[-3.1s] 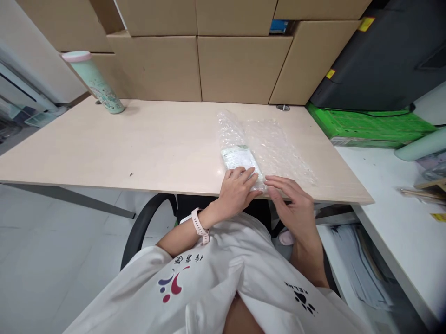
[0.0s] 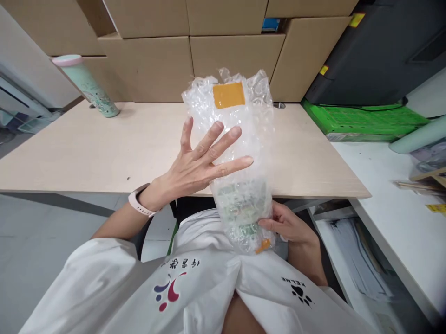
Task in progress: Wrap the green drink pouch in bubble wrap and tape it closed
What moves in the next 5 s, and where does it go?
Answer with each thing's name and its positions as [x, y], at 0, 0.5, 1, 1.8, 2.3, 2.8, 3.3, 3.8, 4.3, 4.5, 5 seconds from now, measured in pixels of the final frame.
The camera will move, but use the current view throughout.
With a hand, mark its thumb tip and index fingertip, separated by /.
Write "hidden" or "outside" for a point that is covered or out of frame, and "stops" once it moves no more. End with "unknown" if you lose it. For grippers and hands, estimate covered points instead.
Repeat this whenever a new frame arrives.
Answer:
green drink pouch: [244, 210] [247, 208] [240, 179] [232, 162] [231, 162] [232, 162] [221, 158] [208, 174] [214, 158] [213, 165] [216, 166]
bubble wrap sheet: [237, 160] [245, 202] [240, 178] [232, 161] [231, 161] [232, 162] [230, 159] [227, 149] [258, 153] [268, 155] [262, 153]
right hand: [259, 221]/[249, 206] [263, 213]/[254, 197] [251, 187]/[255, 169] [241, 164]/[236, 147] [241, 165]/[235, 147] [241, 170]/[241, 149] [241, 149]/[232, 142] [268, 143]/[259, 139] [312, 156]/[307, 148] [333, 163]/[339, 146] [234, 166]/[227, 169]

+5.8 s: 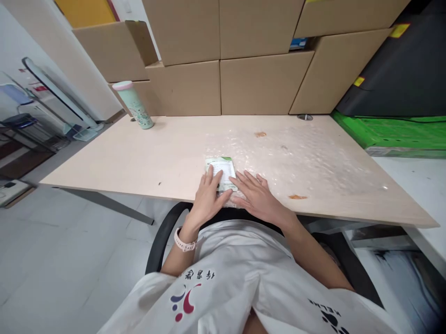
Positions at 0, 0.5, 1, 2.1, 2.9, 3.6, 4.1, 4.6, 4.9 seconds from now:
green drink pouch: [222, 174] [237, 175] [239, 174] [259, 171] [253, 168] [281, 171] [282, 167] [276, 164] [303, 168]
bubble wrap sheet: [289, 167] [289, 167] [306, 172] [302, 161] [304, 170] [303, 165] [307, 167] [297, 169] [296, 163]
left hand: [231, 190]/[223, 171] [216, 182]/[210, 168] [225, 177]/[218, 167] [280, 187]/[282, 183] [252, 186]/[236, 164] [294, 197]/[299, 180] [286, 197]/[297, 185] [278, 186]/[276, 167] [320, 200]/[318, 177]
right hand: [232, 198]/[229, 179] [234, 208]/[235, 180] [233, 212]/[235, 181] [281, 185]/[274, 180] [263, 189]/[255, 188] [303, 204]/[296, 203] [311, 197]/[301, 197] [274, 199]/[274, 191] [309, 200]/[314, 211]

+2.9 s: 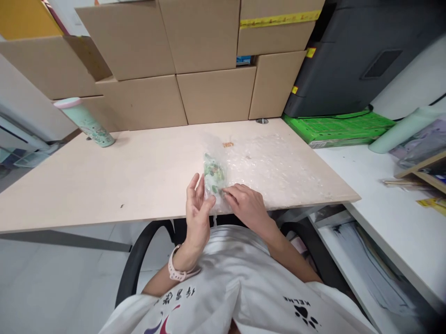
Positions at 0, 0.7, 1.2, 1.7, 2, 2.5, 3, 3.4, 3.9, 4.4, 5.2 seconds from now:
green drink pouch: [215, 176] [242, 174] [243, 171] [233, 170] [255, 171] [256, 176] [260, 185] [256, 194] [254, 219] [245, 176] [229, 173]
bubble wrap sheet: [261, 171] [264, 165] [266, 167] [257, 170] [258, 165] [259, 170] [260, 177] [258, 179] [249, 188] [245, 185] [229, 171]
left hand: [214, 195]/[199, 174] [258, 196]/[260, 180] [251, 197]/[259, 184] [239, 190]/[237, 172] [275, 196]/[272, 175] [267, 208]/[274, 189] [266, 208]/[275, 206] [261, 235]/[275, 233] [233, 181]/[257, 167] [235, 174]/[238, 164] [239, 190]/[232, 163]
right hand: [230, 194]/[223, 194] [265, 201]/[260, 202] [268, 195]/[261, 196] [238, 203]/[239, 194] [268, 198]/[273, 207] [300, 195]/[293, 197] [282, 204]/[277, 218] [261, 203]/[258, 204] [266, 227]/[252, 216] [250, 187]/[249, 186] [229, 175]/[225, 157]

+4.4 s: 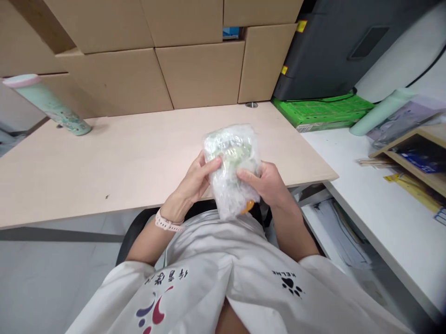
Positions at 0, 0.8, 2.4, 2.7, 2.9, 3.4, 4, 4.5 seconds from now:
green drink pouch: [232, 160] [218, 159] [217, 160] [220, 159] [211, 155] [215, 161] stops
bubble wrap sheet: [233, 169] [218, 157] [234, 128] [237, 127] [243, 124] [261, 148] [251, 154] [251, 154]
left hand: [221, 158]/[225, 148] [228, 174]/[220, 148] [250, 192]/[254, 167] [249, 191]/[255, 168] [238, 179]/[237, 166] [223, 186]/[220, 172] [206, 195]/[204, 183] [207, 192]/[199, 173]
right hand: [237, 170]/[237, 170] [217, 160]/[213, 142] unknown

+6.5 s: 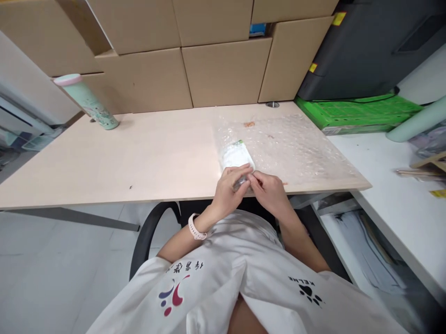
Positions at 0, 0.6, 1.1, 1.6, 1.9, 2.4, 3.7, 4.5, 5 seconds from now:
green drink pouch: [238, 159] [239, 163] [237, 163] [237, 163] [240, 165] [241, 168] [250, 168] [241, 166] [255, 171]
bubble wrap sheet: [282, 151] [284, 153] [284, 151] [284, 151] [286, 153] [287, 153] [269, 153] [252, 157] [259, 157]
left hand: [249, 181]/[254, 171] [253, 184]/[259, 178] [254, 185]/[259, 185] [255, 185]/[260, 189] [252, 185]/[259, 185] [231, 180]/[229, 168] [261, 188]/[260, 171] [245, 191]/[246, 172] [264, 198]/[268, 189]
right hand: [249, 176]/[249, 187] [254, 172]/[252, 165] [247, 164]/[250, 166] [248, 159]/[250, 163] [255, 162]/[254, 165] [259, 169]/[250, 166] [268, 182]/[260, 176] [239, 182]/[234, 184] [281, 181]/[272, 180]

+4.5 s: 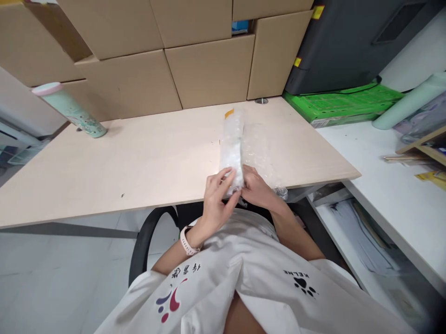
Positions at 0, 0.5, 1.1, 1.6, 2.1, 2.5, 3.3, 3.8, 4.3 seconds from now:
green drink pouch: [232, 165] [247, 169] [246, 168] [244, 181] [245, 187] [251, 187] [249, 200] [232, 172] [226, 165]
bubble wrap sheet: [244, 155] [251, 155] [250, 156] [249, 168] [249, 169] [251, 144] [252, 192] [231, 171] [226, 164]
left hand: [238, 190]/[237, 171] [258, 195]/[261, 186] [238, 192]/[251, 184] [231, 203]/[244, 198] [234, 210]/[245, 205] [215, 208]/[238, 200] [233, 213]/[234, 161] [222, 157]/[225, 155] [247, 191]/[237, 159]
right hand: [232, 182]/[227, 184] [273, 177]/[264, 177] [250, 183]/[241, 175] [282, 202]/[288, 212] unknown

